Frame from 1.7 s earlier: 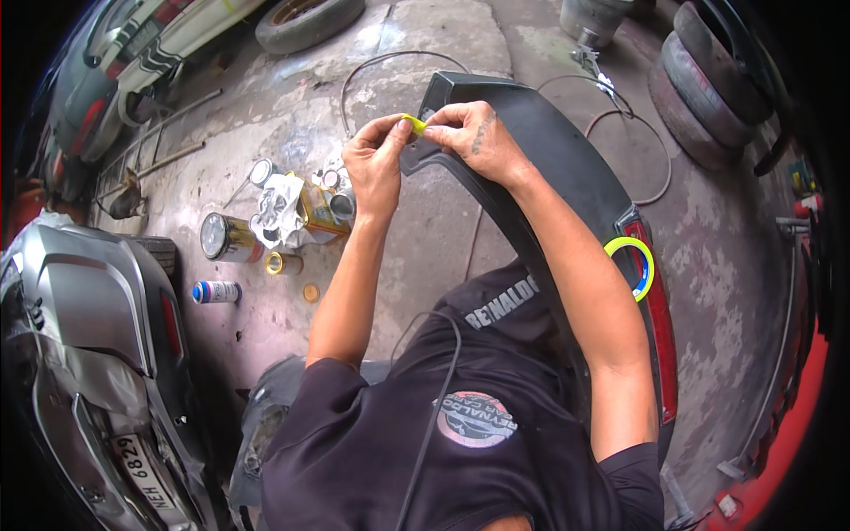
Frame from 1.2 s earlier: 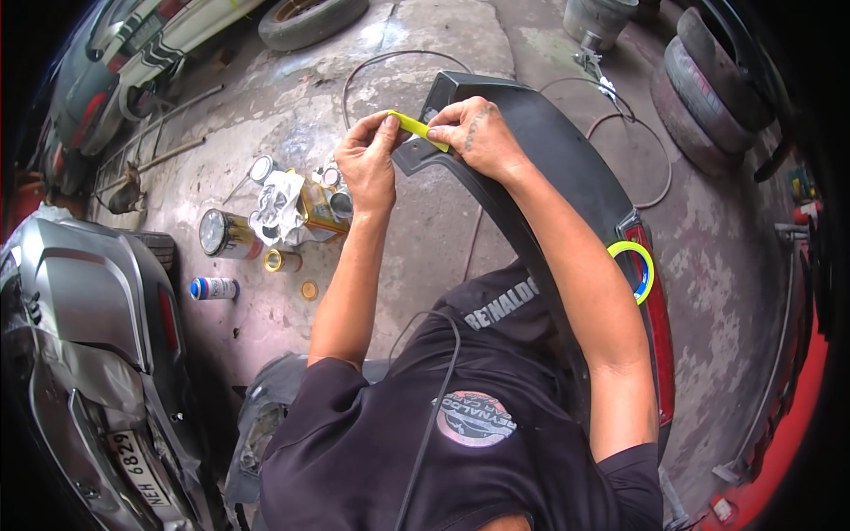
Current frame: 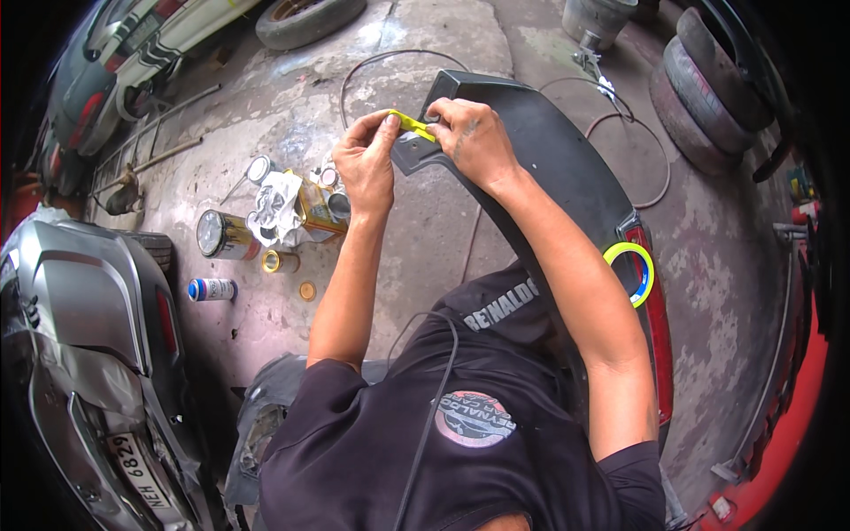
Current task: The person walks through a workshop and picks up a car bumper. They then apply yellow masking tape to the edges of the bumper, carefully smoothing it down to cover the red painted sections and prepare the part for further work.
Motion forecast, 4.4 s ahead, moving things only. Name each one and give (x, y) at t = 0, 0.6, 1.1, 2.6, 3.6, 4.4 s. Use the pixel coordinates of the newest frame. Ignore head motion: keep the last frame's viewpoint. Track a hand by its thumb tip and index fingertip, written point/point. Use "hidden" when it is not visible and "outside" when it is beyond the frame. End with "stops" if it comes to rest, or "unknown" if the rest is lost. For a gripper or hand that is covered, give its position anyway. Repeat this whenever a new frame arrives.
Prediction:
right hand: (434, 123)/(435, 115) (433, 131)/(436, 134) (442, 133)/(443, 137) (439, 131)/(442, 138) (432, 134)/(435, 132) (432, 134)/(432, 128)

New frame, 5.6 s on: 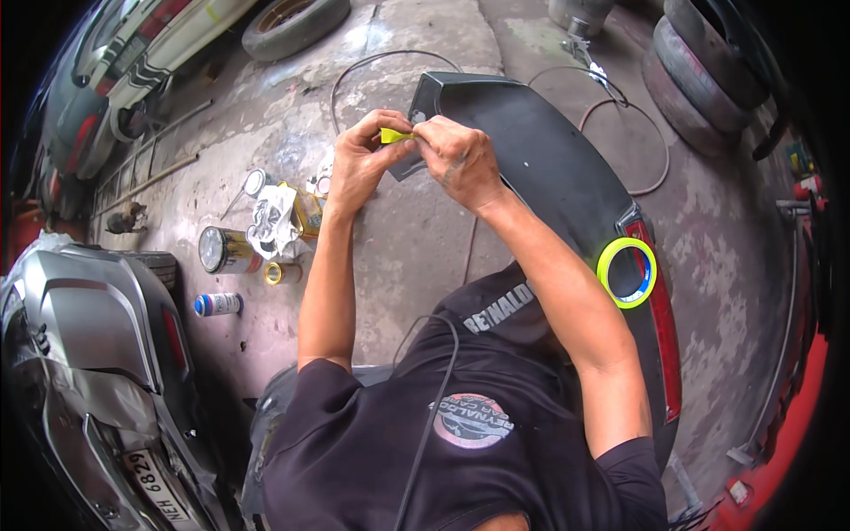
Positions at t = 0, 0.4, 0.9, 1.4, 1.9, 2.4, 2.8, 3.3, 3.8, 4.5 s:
strip of yellow tape: (394, 135) (396, 133) (396, 131) (407, 136) (401, 139) (399, 139) (399, 123) (408, 114) stops
left hand: (414, 147)/(410, 131) (411, 144)/(404, 130) (406, 141)/(397, 122) (388, 145)/(401, 134) (377, 144)/(384, 137) (380, 143)/(388, 132) (396, 139)/(388, 119) (418, 125)/(415, 122) (410, 118)/(407, 112) (414, 124)/(414, 117)
right hand: (424, 137)/(425, 139) (423, 137)/(427, 142) (423, 138)/(423, 133) (423, 135)/(426, 143) (420, 139)/(420, 138) (411, 144)/(410, 137) (414, 132)/(415, 126) stops

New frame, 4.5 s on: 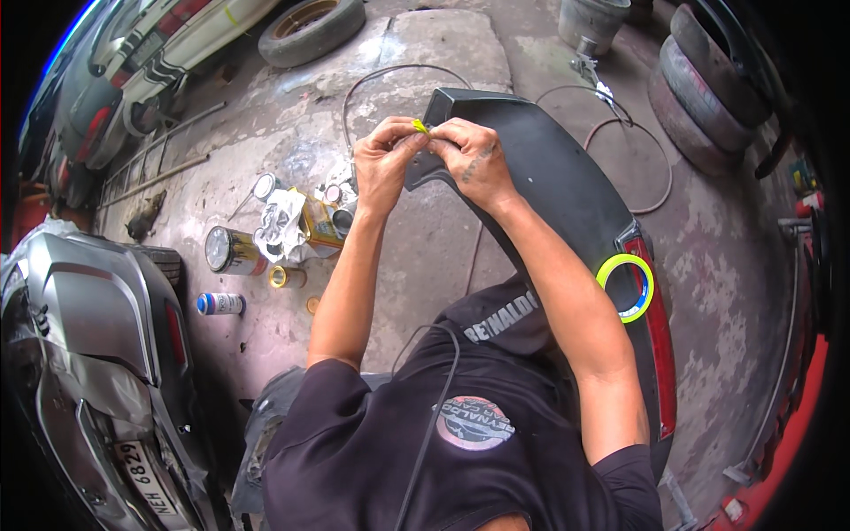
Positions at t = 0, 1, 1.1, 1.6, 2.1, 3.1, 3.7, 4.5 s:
dark grey car bumper with red light: (584, 211) (585, 213) (585, 213) (586, 214) (590, 213) (586, 319) (590, 289) (586, 263)
strip of yellow tape: (420, 126) (435, 125) (437, 124) (437, 123) (431, 120) (421, 134) (421, 134) (384, 169)
left hand: (424, 137)/(424, 131) (438, 149)/(434, 137) (439, 147)/(436, 137) (432, 146)/(433, 131) (441, 145)/(438, 135) (418, 143)/(408, 129) (409, 161)/(398, 153) (406, 163)/(395, 158)
right hand: (432, 143)/(429, 136) (439, 140)/(437, 132) (441, 140)/(439, 132) (440, 137)/(438, 131) (448, 131)/(442, 112) (647, 365)/(662, 349) (666, 327)/(679, 313) (469, 209)/(464, 191)

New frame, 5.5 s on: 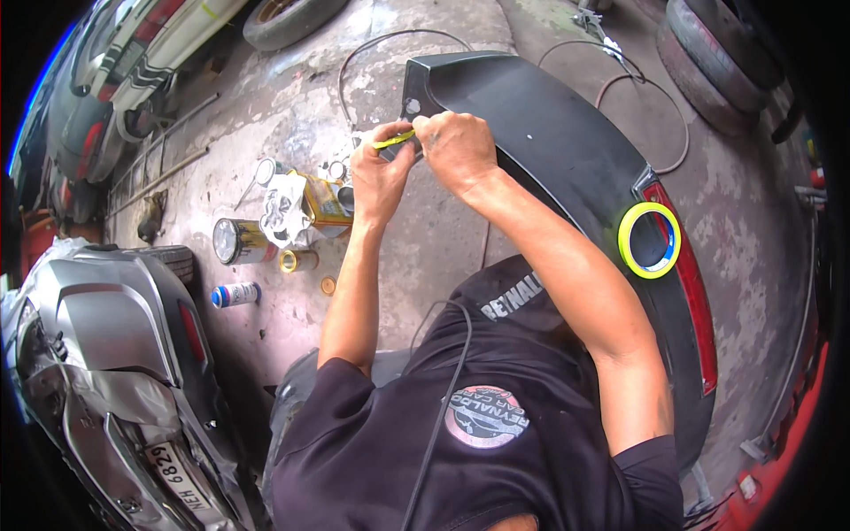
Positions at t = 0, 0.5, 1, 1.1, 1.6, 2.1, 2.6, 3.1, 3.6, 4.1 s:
strip of yellow tape: (393, 139) (399, 129) (397, 129) (395, 127) (403, 128) (407, 118) hidden hidden hidden hidden
left hand: (412, 142)/(407, 132) (419, 131)/(412, 124) (410, 132)/(408, 123) (411, 131)/(409, 123) (383, 116)/(366, 97) (406, 133)/(406, 123) (403, 130)/(407, 121) (406, 120)/(401, 122) (406, 129)/(401, 123) (406, 128)/(404, 127)
right hand: (425, 134)/(424, 135) (439, 145)/(438, 139) (589, 248)/(589, 231) (598, 261)/(600, 244) (594, 261)/(598, 246) (592, 264)/(597, 248) stops

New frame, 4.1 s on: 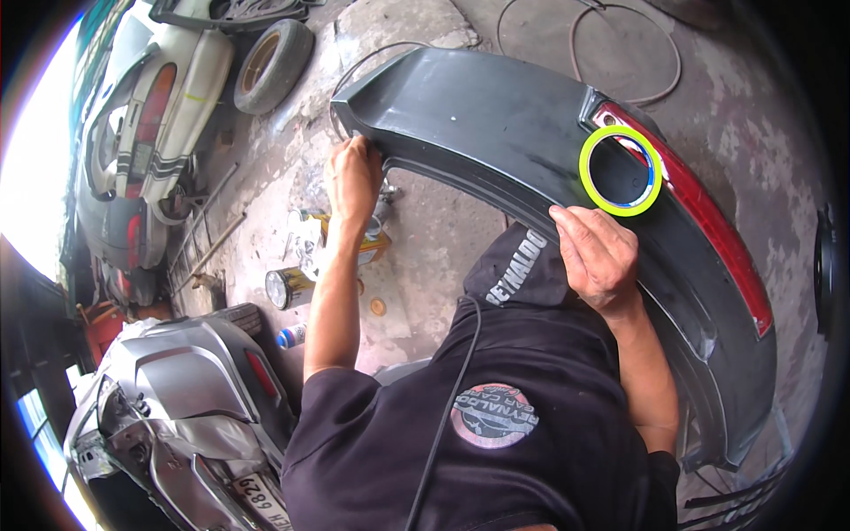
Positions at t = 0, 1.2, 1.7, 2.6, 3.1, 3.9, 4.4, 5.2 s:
dark grey car bumper with red light: (571, 189) (604, 218) (604, 218) (671, 291) (646, 288) (614, 249) stops
yellow masking tape roll: (620, 170) (620, 170) (678, 255) (731, 403) (719, 387) (707, 366) (699, 357) (709, 337)
left hand: (370, 154)/(369, 154) (436, 144)/(432, 134) outside (693, 176)/(664, 160) (668, 176)/(641, 163) (692, 355)/(702, 338) (682, 358)/(689, 344) (701, 331)/(716, 295)
right hand: (566, 226)/(560, 206) (638, 223)/(636, 191) (654, 300)/(669, 287) (701, 392)/(716, 403) (684, 396)/(704, 396) (692, 392)/(714, 375) (709, 361)/(726, 338) (701, 364)/(722, 343)

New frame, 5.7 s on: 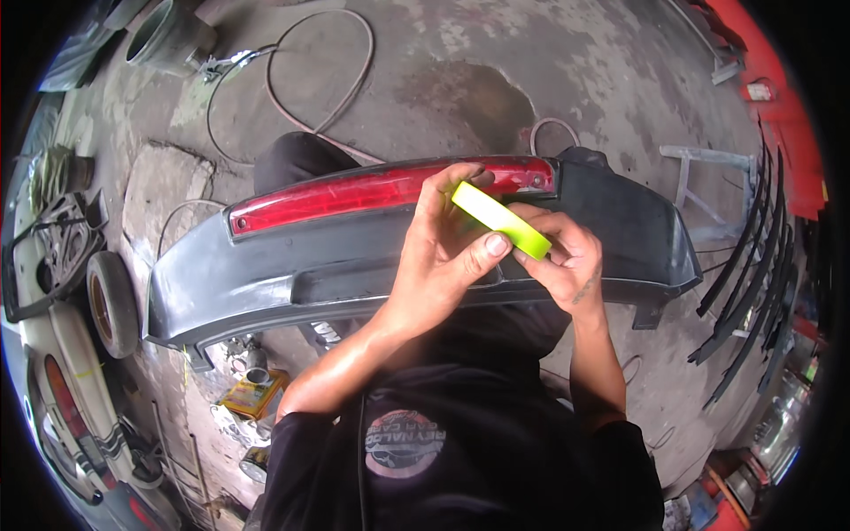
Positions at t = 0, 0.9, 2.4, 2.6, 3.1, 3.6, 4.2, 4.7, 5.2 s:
dark grey car bumper with red light: (385, 246) (385, 246) (385, 246) (385, 246) (303, 279) (283, 284) stops
yellow masking tape roll: (501, 220) (481, 210) (435, 269) (443, 258) (319, 193) (248, 215) (231, 218) (215, 238) (230, 207)
left hand: (510, 247)/(476, 169) (498, 262)/(483, 229) (429, 333)/(430, 283) (318, 268)/(299, 225) (219, 261)/(204, 249) (254, 260)/(245, 252) (252, 260)/(244, 258) (239, 260)/(238, 252) (251, 255)/(249, 253)
right hand: (521, 255)/(519, 227) (522, 235)/(533, 212) (508, 283)/(485, 231) (495, 277)/(474, 240) (363, 220)/(313, 188) (289, 218)/(240, 220) (235, 223)/(230, 201) (225, 242)/(215, 231) (249, 235)/(242, 219)

